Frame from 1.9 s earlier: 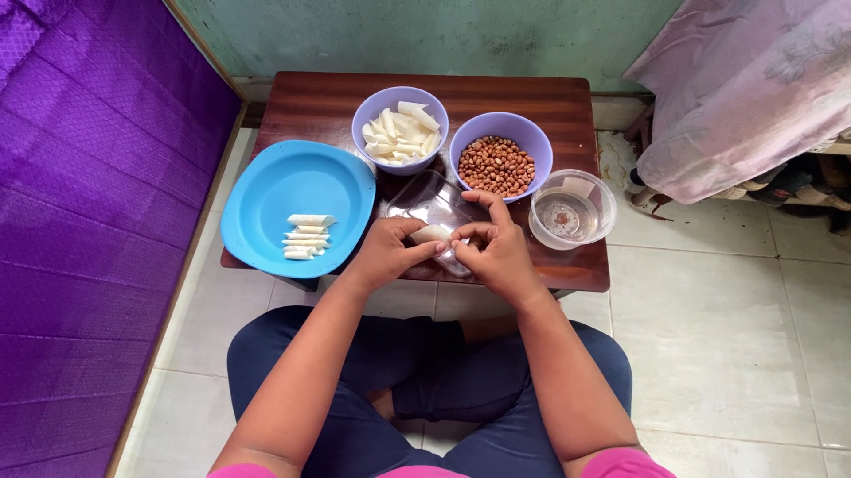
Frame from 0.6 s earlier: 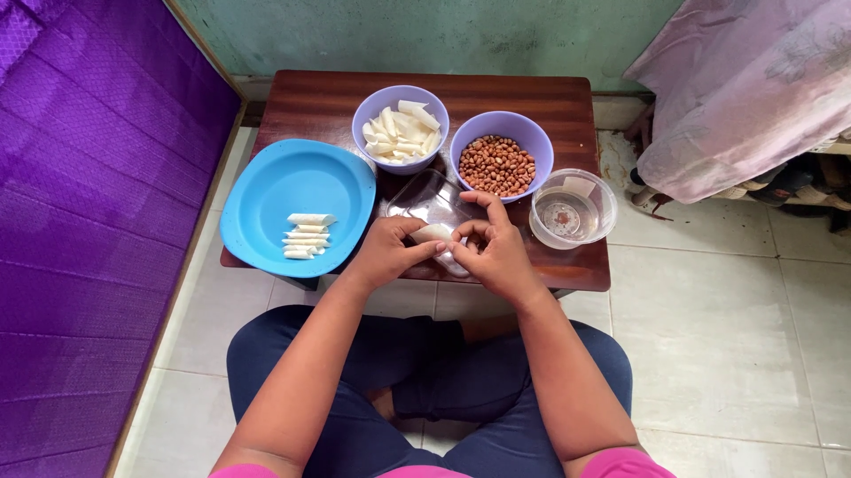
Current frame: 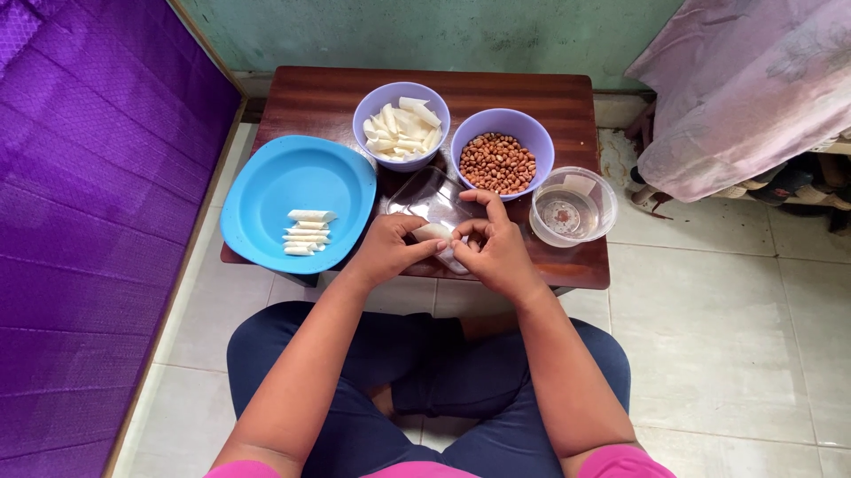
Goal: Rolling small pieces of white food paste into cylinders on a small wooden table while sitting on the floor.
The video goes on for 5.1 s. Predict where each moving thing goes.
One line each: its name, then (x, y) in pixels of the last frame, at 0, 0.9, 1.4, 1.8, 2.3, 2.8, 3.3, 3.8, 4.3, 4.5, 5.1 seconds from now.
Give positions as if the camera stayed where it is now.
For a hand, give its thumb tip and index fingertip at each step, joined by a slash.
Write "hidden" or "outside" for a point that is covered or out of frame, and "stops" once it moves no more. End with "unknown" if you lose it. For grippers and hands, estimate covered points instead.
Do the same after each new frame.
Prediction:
thin white pastry wrapper: (433, 232) (433, 232) (432, 232) (432, 233) (436, 235) (440, 230) (445, 230) (444, 235) (442, 234) (442, 230) (450, 227)
left hand: (441, 251)/(437, 243) (440, 249)/(437, 243) (440, 249)/(435, 243) (439, 250)/(436, 243) (439, 244)/(436, 241) (437, 247)/(439, 242) (437, 242)/(439, 237) (440, 239)/(443, 232) (443, 242)/(443, 235) (440, 239)/(441, 233) (441, 241)/(441, 225)
right hand: (457, 249)/(463, 199) (457, 247)/(464, 194) (457, 248)/(464, 194) (458, 248)/(463, 197) (460, 248)/(463, 198) (455, 242)/(468, 189) (453, 246)/(453, 209) (457, 240)/(453, 234) (459, 239)/(450, 235) (451, 242)/(448, 233) (459, 237)/(455, 226)

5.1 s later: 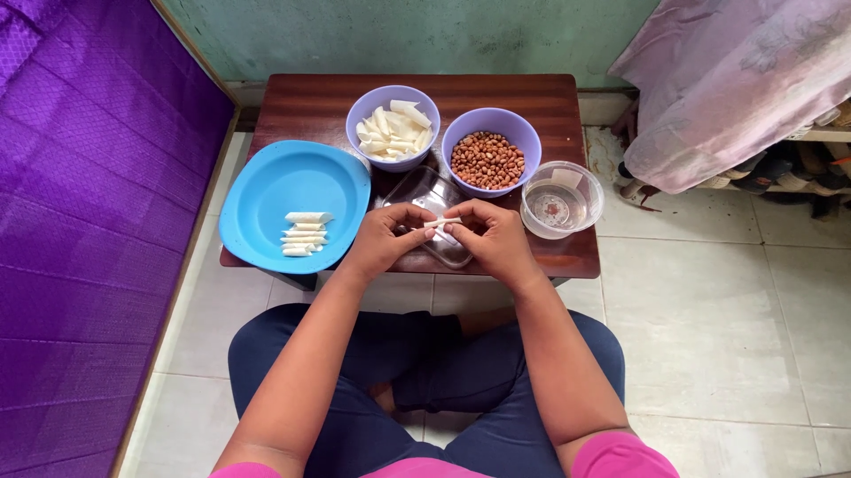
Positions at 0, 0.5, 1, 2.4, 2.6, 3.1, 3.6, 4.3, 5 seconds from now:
left hand: (434, 236)/(432, 221) (433, 239)/(430, 220) (432, 239)/(432, 216) (433, 237)/(428, 199) (432, 235)/(428, 202) (424, 227)/(430, 222) (429, 234)/(431, 226) (436, 238)/(439, 232) (455, 217)/(465, 213)
right hand: (450, 232)/(446, 221) (447, 236)/(443, 222) (447, 232)/(445, 210) (451, 236)/(447, 221) (451, 233)/(448, 223) (452, 229)/(448, 222) (454, 237)/(449, 229) (451, 235)/(453, 228) (491, 172)/(489, 164)

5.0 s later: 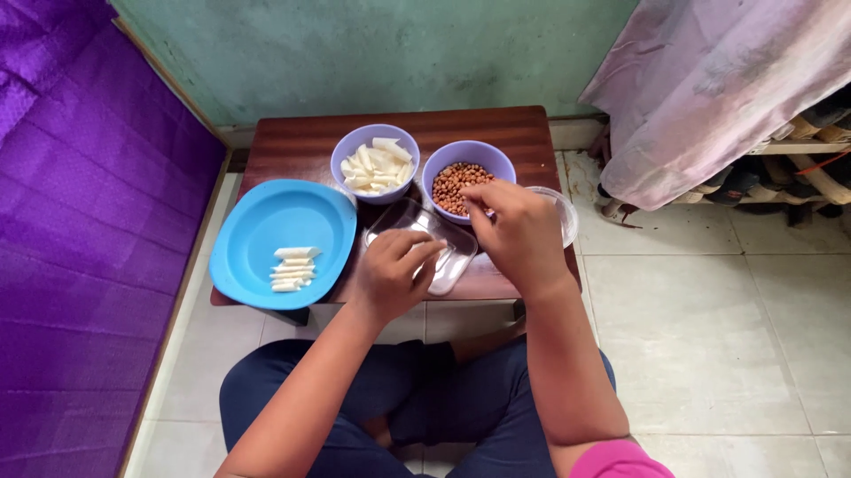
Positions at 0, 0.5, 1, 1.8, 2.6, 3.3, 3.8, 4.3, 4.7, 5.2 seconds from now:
reddish-brown peanut: hidden hidden hidden hidden hidden (457, 201) (466, 190) (443, 226) (453, 233) (459, 229)
left hand: (434, 250)/(444, 245) (446, 204)/(448, 202) (454, 196)/(452, 204) (451, 197)/(450, 200) (453, 204)/(454, 205) (457, 205)/(457, 201) (461, 216)/(467, 193) (447, 251)/(447, 226) (456, 244)/(451, 234) (462, 239)/(459, 232)
right hand: (464, 206)/(461, 198) (476, 195)/(473, 200) (474, 192)/(472, 203) (475, 191)/(468, 195) (467, 195)/(468, 199) (466, 195)/(468, 198) (470, 193)/(467, 192) (453, 230)/(446, 230) (456, 241)/(457, 240) (455, 239)/(461, 224)

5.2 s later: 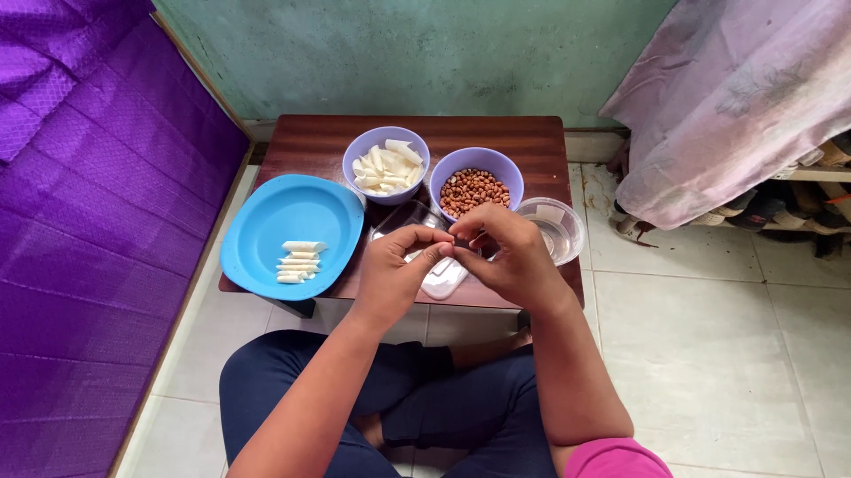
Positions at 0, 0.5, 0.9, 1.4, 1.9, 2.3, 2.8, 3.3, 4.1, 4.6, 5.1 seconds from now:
reddish-brown peanut: (453, 240) (460, 245) (480, 248) (489, 250) (486, 252) (480, 253) (477, 257) (481, 256) (484, 256) (479, 253) (473, 253)
left hand: (456, 250)/(454, 242) (462, 243)/(465, 243) (489, 268)/(480, 233) (496, 266)/(491, 249) (493, 263)/(488, 248) (482, 252)/(486, 248) (479, 253)/(480, 256) (476, 247)/(471, 242) (488, 261)/(481, 256) (470, 252)/(479, 245) (467, 253)/(473, 252)
right hand: (448, 250)/(454, 235) (457, 257)/(457, 251) (475, 255)/(481, 253) (488, 261)/(484, 242) (474, 267)/(481, 242) (474, 261)/(480, 250) (479, 262)/(478, 252) (476, 259)/(486, 255) (480, 249)/(491, 258) (485, 250)/(485, 253) (480, 250)/(481, 249)

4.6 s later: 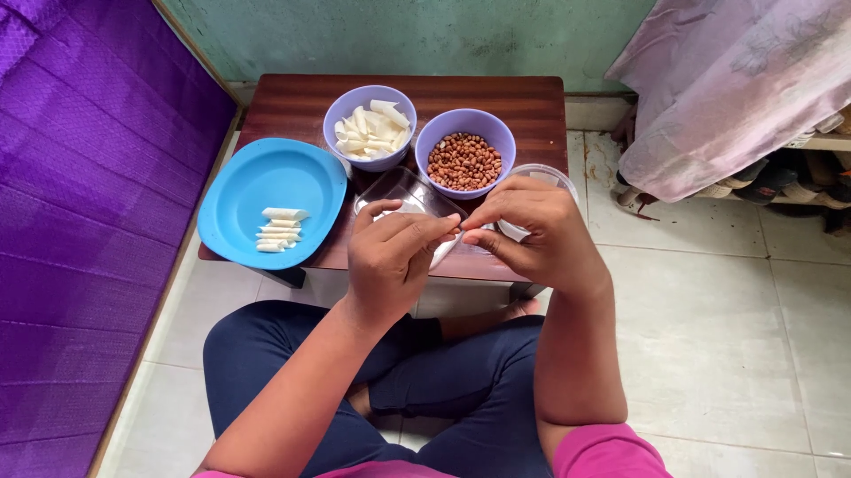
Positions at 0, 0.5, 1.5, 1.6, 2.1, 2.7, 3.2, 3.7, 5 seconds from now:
reddish-brown peanut: (460, 230) (455, 229) (451, 229) (447, 228) (422, 215) (389, 192) (380, 193) (376, 204) hidden
left hand: (452, 228)/(461, 222) (449, 230)/(454, 229) (449, 233)/(451, 223) (445, 230)/(446, 224) (421, 218)/(419, 215) (391, 197)/(393, 195) (385, 201)/(383, 199) (380, 207)/(380, 207) (369, 208)/(375, 230)
right hand: (467, 227)/(466, 230) (461, 226)/(463, 225) (461, 222)/(462, 222) (460, 223)/(460, 222) (426, 214)/(428, 209) (394, 190)/(389, 193) (385, 188)/(380, 196) (380, 202)/(383, 197) (380, 215)/(372, 215)

